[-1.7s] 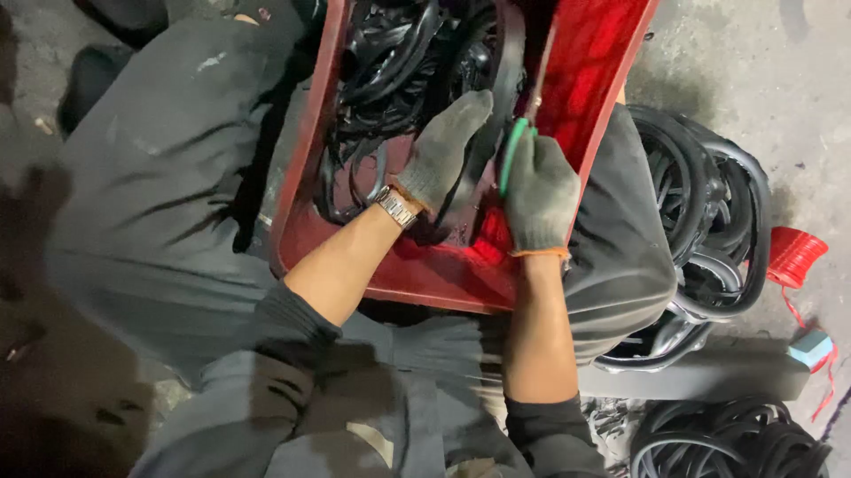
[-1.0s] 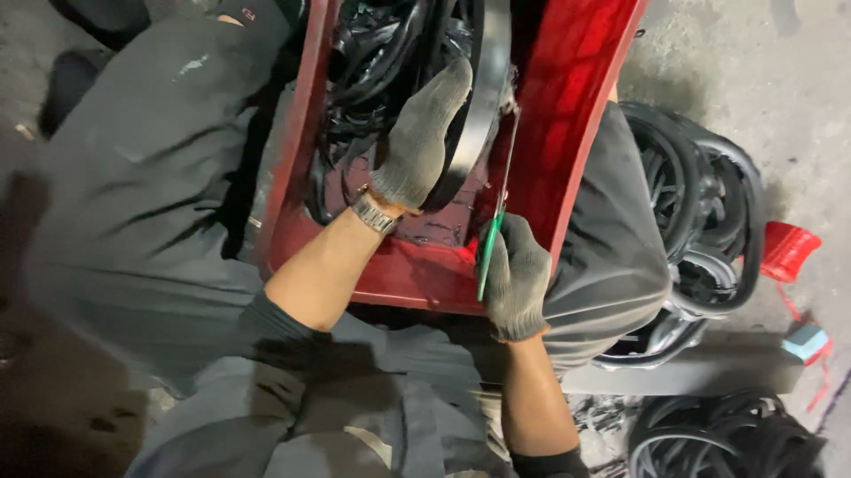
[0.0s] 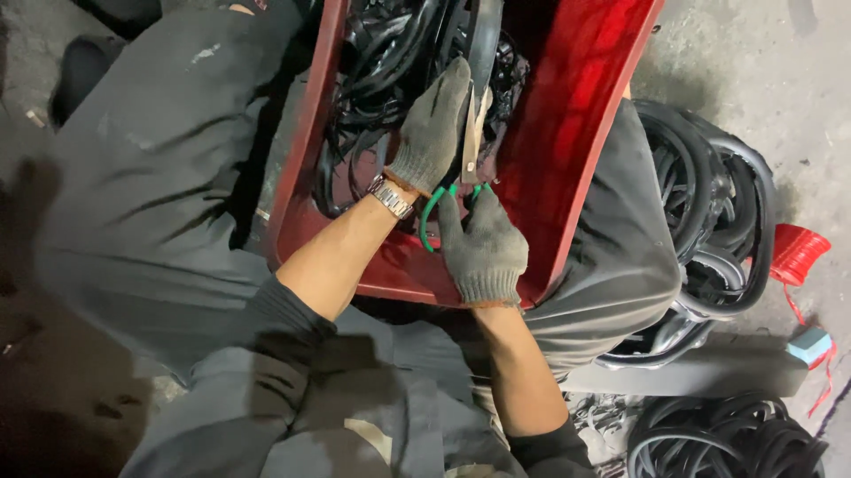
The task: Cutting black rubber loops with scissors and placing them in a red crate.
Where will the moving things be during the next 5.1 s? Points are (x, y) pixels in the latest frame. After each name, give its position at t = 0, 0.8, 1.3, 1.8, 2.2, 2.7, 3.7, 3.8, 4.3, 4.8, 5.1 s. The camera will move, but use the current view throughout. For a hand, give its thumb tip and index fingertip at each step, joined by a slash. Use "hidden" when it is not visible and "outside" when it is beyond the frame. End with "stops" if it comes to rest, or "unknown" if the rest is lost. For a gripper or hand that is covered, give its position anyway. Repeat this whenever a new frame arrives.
green-handled scissors: (468, 175) (544, 114) (473, 196) (460, 192) (509, 127) (463, 200) (481, 221) (470, 216) (456, 199) (461, 170) (461, 159)
black rubber loop: (472, 86) (473, 97) (451, 105) (454, 99) (466, 110) (456, 107) (452, 115) (458, 101) (456, 90) (459, 86) (450, 99)
left hand: (462, 73)/(487, 88) (464, 81)/(475, 86) (440, 69)/(471, 74) (440, 66)/(458, 71) (458, 87)/(464, 82) (442, 69)/(455, 64) (444, 34)/(486, 55) (452, 35)/(493, 48) (444, 49)/(479, 59) (450, 49)/(485, 63) (435, 43)/(475, 63)
right hand: (445, 196)/(472, 201) (540, 138)/(531, 157) (469, 219)/(475, 224) (442, 222)/(471, 216) (503, 153)/(502, 164) (447, 229)/(471, 224) (477, 238)/(482, 234) (462, 245)/(474, 236) (440, 227)/(470, 223) (444, 198)/(471, 208) (459, 183)/(461, 190)

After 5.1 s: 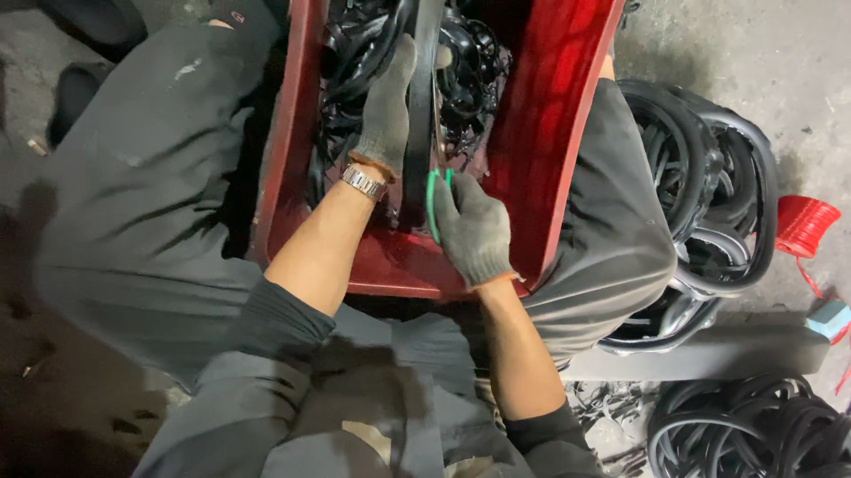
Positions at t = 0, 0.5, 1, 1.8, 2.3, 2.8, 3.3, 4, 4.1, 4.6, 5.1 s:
green-handled scissors: (439, 157) (433, 197) (432, 163) (433, 185) (433, 183) (434, 148) (430, 175) (466, 118) (486, 90) (563, 159) (613, 216)
black rubber loop: (423, 100) (421, 95) (424, 83) (421, 95) (432, 83) (431, 72) (432, 76) (451, 82) (455, 82) (518, 73) (611, 143)
left hand: (402, 46)/(445, 63) (401, 40)/(441, 61) (406, 50)/(442, 80) (403, 35)/(440, 48) (408, 38)/(452, 48) (408, 53)/(443, 63) (409, 44)/(450, 55) (435, 79)/(441, 65) (446, 85)/(454, 76) (566, 121)/(546, 115) (591, 263)/(565, 224)
right hand: (437, 180)/(442, 188) (421, 225)/(442, 229) (416, 196)/(449, 202) (423, 213)/(447, 215) (415, 215)/(445, 210) (417, 179)/(450, 178) (413, 201)/(442, 202) (446, 155)/(454, 148) (480, 112)/(477, 130) (559, 178)/(526, 179) (590, 230)/(571, 224)

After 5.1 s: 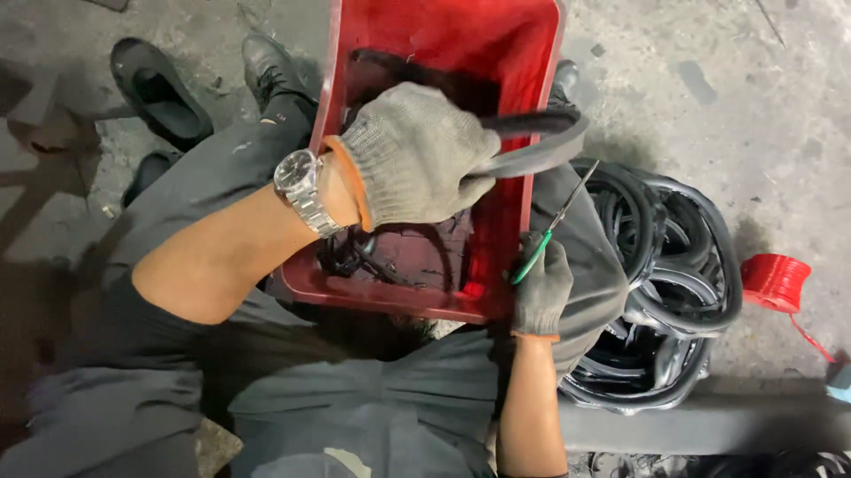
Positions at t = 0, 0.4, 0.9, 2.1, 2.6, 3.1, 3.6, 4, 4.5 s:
green-handled scissors: (553, 226) (552, 228) (620, 211) hidden outside (679, 435) (687, 332) (649, 276) (703, 242)
black rubber loop: (512, 143) (478, 49) (449, 95) outside outside outside outside outside hidden
black rubber loop with ragged edges: (605, 226) (605, 226) (605, 226) (605, 226) (605, 226) (605, 226) (605, 226) (661, 275) (656, 272)
left hand: (484, 184)/(465, 162) outside (453, 37)/(500, 14) (519, 146)/(519, 143) unknown
right hand: (535, 236)/(525, 238) (540, 241)/(524, 243) (590, 211)/(600, 209) outside outside (667, 433)/(671, 449) (665, 322)/(658, 336) (630, 279)/(640, 298) (673, 251)/(691, 265)

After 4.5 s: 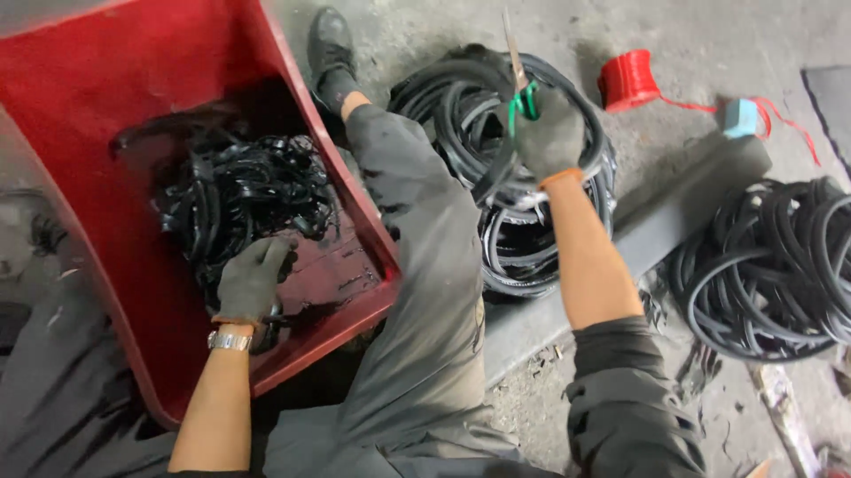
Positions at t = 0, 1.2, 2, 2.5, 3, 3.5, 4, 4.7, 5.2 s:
green-handled scissors: (520, 82) hidden (324, 177) (348, 193) (362, 198) (384, 197) (350, 221) (414, 199) (458, 210)
black rubber loop with ragged edges: (521, 126) outside (314, 221) (305, 211) (291, 222) (339, 194) (294, 214) (346, 211) (367, 197)
left hand: (280, 250)/(288, 245) (288, 218)/(276, 211) (274, 198)/(286, 194) (276, 208)/(273, 222) (273, 229)/(261, 226) (264, 194)/(304, 188) (312, 218)/(306, 215) (264, 220)/(268, 212) (282, 256)/(263, 218)
right hand: (500, 109)/(526, 109) (827, 1)/outside (307, 221)/(324, 191) (327, 232)/(341, 206) (344, 238)/(355, 214) (346, 234)/(370, 205) (311, 266)/(322, 216) (389, 245)/(380, 212) (423, 254)/(404, 205)

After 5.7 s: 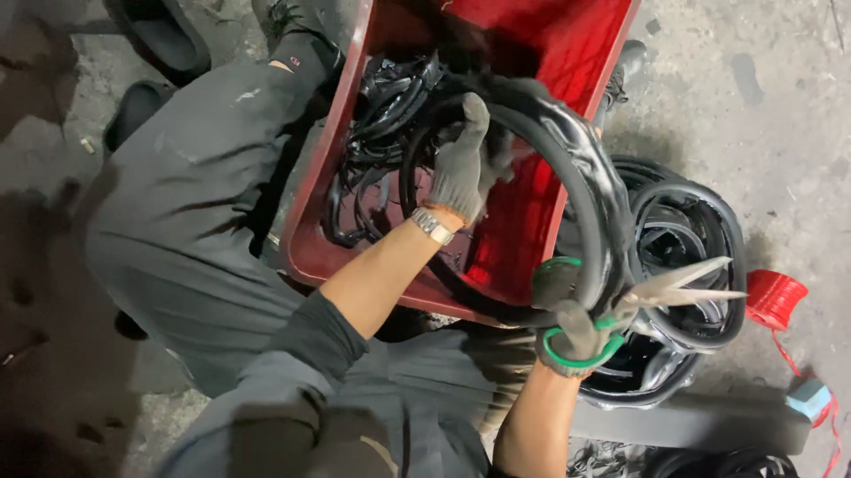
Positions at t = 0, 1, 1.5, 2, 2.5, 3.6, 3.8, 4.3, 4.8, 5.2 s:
green-handled scissors: (632, 301) (590, 235) (712, 316) (709, 318) (615, 287) (633, 262) (677, 286) (690, 302) (650, 312) (727, 323)
black rubber loop with ragged edges: (512, 202) (488, 192) (556, 209) (567, 211) (502, 187) (530, 203) (551, 222) (552, 207) (531, 203) (577, 226)
left hand: (474, 100)/(499, 115) (503, 204)/(495, 193) (437, 204)/(412, 187) (502, 100)/(540, 124) (453, 98)/(461, 112) (514, 200)/(512, 195) (443, 182)/(428, 171) (513, 158)/(486, 152) (502, 144)/(488, 142) (424, 171)/(417, 171)
right hand: (570, 319)/(602, 254) (548, 232)/(537, 230) (670, 306)/(651, 278) (671, 309)/(650, 259) (610, 303)/(623, 250) (611, 267)/(584, 249) (658, 289)/(627, 270) (686, 305)/(666, 278) (667, 317)/(652, 296) (690, 318)/(673, 296)

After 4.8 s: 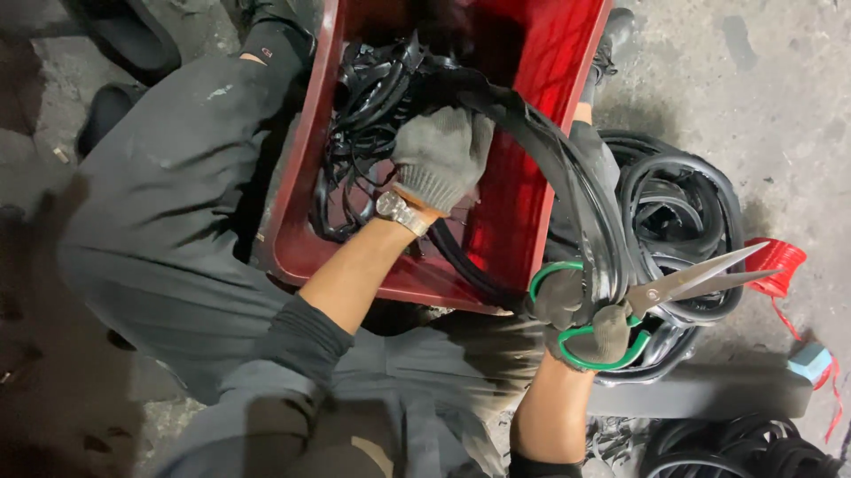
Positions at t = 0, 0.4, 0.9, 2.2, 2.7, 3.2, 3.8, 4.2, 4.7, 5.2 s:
green-handled scissors: (642, 299) (720, 308) (772, 321) (718, 307) (652, 287) (578, 294) (733, 381) (705, 386) (652, 348) (612, 303)
black rubber loop with ragged edges: (519, 193) (568, 213) (646, 164) (565, 187) (524, 209) (478, 202) (592, 252) (581, 256) (517, 246) (497, 216)
left hand: (486, 134)/(471, 132) (409, 163)/(402, 163) (439, 143)/(414, 134) (499, 86)/(505, 41) (511, 113)/(506, 102) (424, 21)/(433, 31) (437, 81)/(432, 99) (505, 124)/(508, 112) (440, 110)/(431, 118) (438, 2)/(421, 64)
right hand: (660, 303)/(644, 282) (683, 303)/(666, 282) (671, 309)/(654, 287) (660, 298)/(639, 268) (626, 307)/(625, 261) (559, 301)/(564, 282) (574, 288)/(598, 269) (601, 299)/(635, 284) (587, 282)/(618, 268) (625, 332)/(618, 255)

